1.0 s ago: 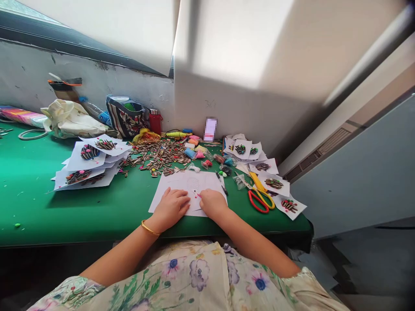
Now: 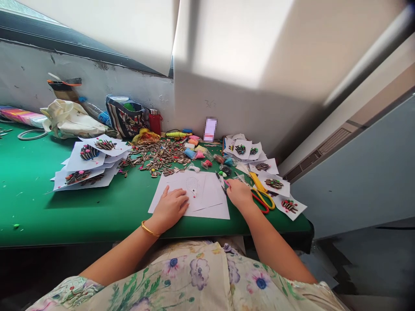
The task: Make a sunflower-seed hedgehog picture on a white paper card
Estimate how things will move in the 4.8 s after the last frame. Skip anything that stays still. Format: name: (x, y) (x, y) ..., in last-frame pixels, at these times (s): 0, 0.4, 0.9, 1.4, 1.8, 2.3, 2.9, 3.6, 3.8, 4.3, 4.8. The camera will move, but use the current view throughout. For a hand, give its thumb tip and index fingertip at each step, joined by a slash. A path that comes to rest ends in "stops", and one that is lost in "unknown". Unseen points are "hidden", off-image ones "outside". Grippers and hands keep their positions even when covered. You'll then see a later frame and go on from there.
small white paper card: (194, 190) (194, 190) (194, 190) (194, 187) (193, 185) (194, 184) (194, 182) (196, 180) (197, 179) (197, 179) (194, 175)
red clay packet: (207, 163) (207, 163) (209, 163) (210, 170) (208, 165) (213, 164) (213, 164) (213, 164) (215, 158) stops
brown clay packet: (219, 159) (219, 159) (219, 159) (219, 159) (219, 159) (219, 159) (219, 159) (217, 155) (217, 154) (216, 151) (195, 163)
left hand: (187, 204)/(190, 202) (188, 199)/(188, 202) (184, 189)/(185, 190) (196, 202)/(190, 189) (188, 200)/(189, 187) (189, 195)/(189, 184) (193, 197)/(191, 180) (190, 192)/(191, 182) (195, 185)/(191, 181) (192, 184)/(191, 180) (193, 166)/(193, 165)
right hand: (231, 187)/(227, 183) (218, 171)/(214, 164) (211, 165)/(209, 163) (210, 171)/(208, 169) (210, 168)/(209, 163) (202, 187)/(199, 182) (200, 187)/(200, 182) (218, 158)/(221, 155) (218, 153)/(220, 158) (218, 153)/(217, 153) (199, 167)/(196, 166)

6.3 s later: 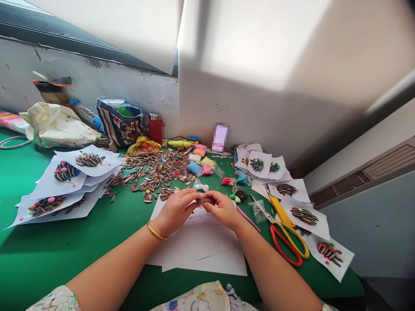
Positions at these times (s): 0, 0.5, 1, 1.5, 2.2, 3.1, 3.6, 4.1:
brown clay packet: (202, 200) (202, 202) (203, 201) (203, 205) (215, 189) (217, 181) stops
left hand: (198, 202)/(203, 198) (198, 205)/(199, 205) (198, 204)/(200, 203) (199, 203)/(195, 212) (195, 190)/(196, 188) unknown
right hand: (204, 205)/(201, 199) (204, 204)/(202, 209) (205, 202)/(203, 202) (202, 208)/(202, 209) (216, 193)/(215, 184) (167, 257)/(169, 205) (164, 271)/(159, 220) (171, 250)/(167, 210)

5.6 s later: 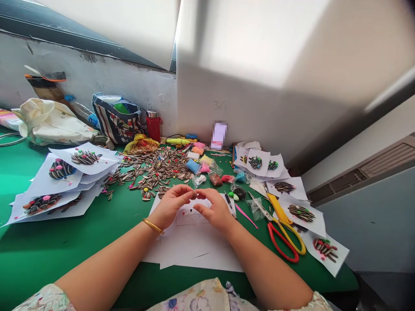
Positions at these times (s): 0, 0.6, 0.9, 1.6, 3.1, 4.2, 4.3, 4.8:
left hand: (195, 193)/(193, 193) (196, 198)/(198, 198) (196, 199)/(199, 192) (196, 199)/(199, 200) (197, 200)/(198, 197) (196, 199)/(199, 196) (196, 200)/(198, 201) (196, 200)/(198, 200)
right hand: (194, 205)/(193, 194) (195, 205)/(192, 199) (197, 201)/(192, 202) (196, 204)/(195, 208) (198, 205)/(198, 210) (197, 204)/(194, 207) (198, 204)/(195, 208) (199, 204)/(198, 209)

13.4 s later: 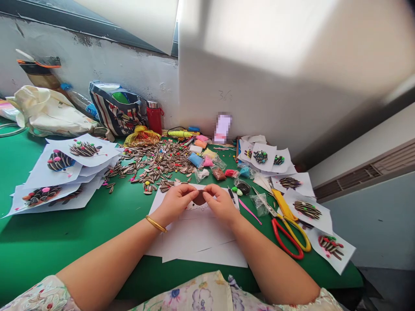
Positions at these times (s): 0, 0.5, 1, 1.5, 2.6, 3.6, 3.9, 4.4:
left hand: (200, 193)/(200, 195) (199, 193)/(200, 189) (198, 193)/(198, 197) (198, 191)/(199, 189) (199, 192)/(199, 185) (197, 201)/(202, 194) (205, 205)/(204, 198) (205, 205)/(202, 199)
right hand: (203, 194)/(202, 197) (202, 197)/(200, 199) (202, 197)/(200, 197) (201, 196)/(199, 197) (206, 191)/(204, 191) (207, 196)/(205, 200) (214, 193)/(208, 192) (214, 203)/(204, 198)

